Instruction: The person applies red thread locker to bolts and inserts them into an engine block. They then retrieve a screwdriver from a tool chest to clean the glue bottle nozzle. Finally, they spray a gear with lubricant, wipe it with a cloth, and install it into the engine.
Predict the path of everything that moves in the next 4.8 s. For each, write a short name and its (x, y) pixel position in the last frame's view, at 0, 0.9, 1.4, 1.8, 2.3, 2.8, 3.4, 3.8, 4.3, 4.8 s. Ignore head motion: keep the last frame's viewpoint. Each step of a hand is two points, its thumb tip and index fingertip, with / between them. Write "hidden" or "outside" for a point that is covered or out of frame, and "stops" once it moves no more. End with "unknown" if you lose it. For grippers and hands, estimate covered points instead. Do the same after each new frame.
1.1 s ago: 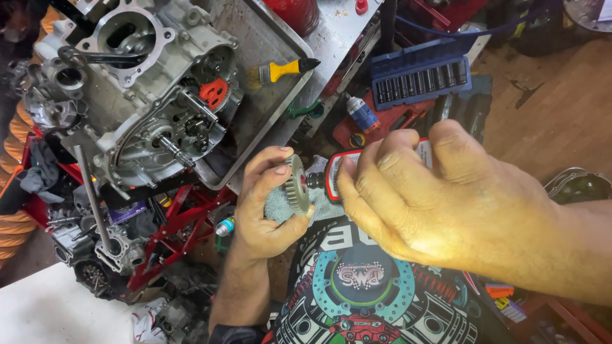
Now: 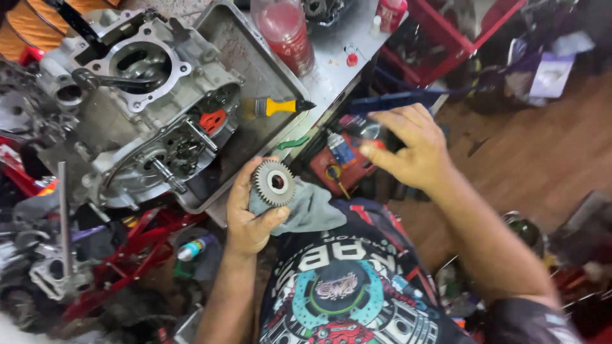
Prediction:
steel toothed gear: (274, 183) (257, 179) (244, 176) (210, 137) (207, 133) (208, 133) (199, 130) stops
grey cloth: (304, 209) (276, 203) (242, 200) (217, 185) (216, 184) (212, 183) (211, 182) (221, 185) (214, 184) (222, 179)
black lubricant bottle with red label: (367, 131) (342, 69) stops
left hand: (288, 209)/(256, 159) (261, 206)/(254, 155) (239, 195)/(248, 146) (206, 180)/(189, 135) (216, 186)/(192, 134) (216, 190)/(194, 133) (224, 191)/(195, 133) (219, 192)/(190, 136) (216, 189)/(188, 130) (212, 179)/(195, 147)
right hand: (362, 148)/(369, 116) (339, 112)/(362, 79) (242, 191)/(245, 155) (202, 155)/(225, 123) (197, 152)/(226, 120) (195, 153)/(226, 121) (195, 143)/(208, 115) (194, 159)/(229, 117) (209, 155)/(230, 129) (241, 145)/(242, 131)

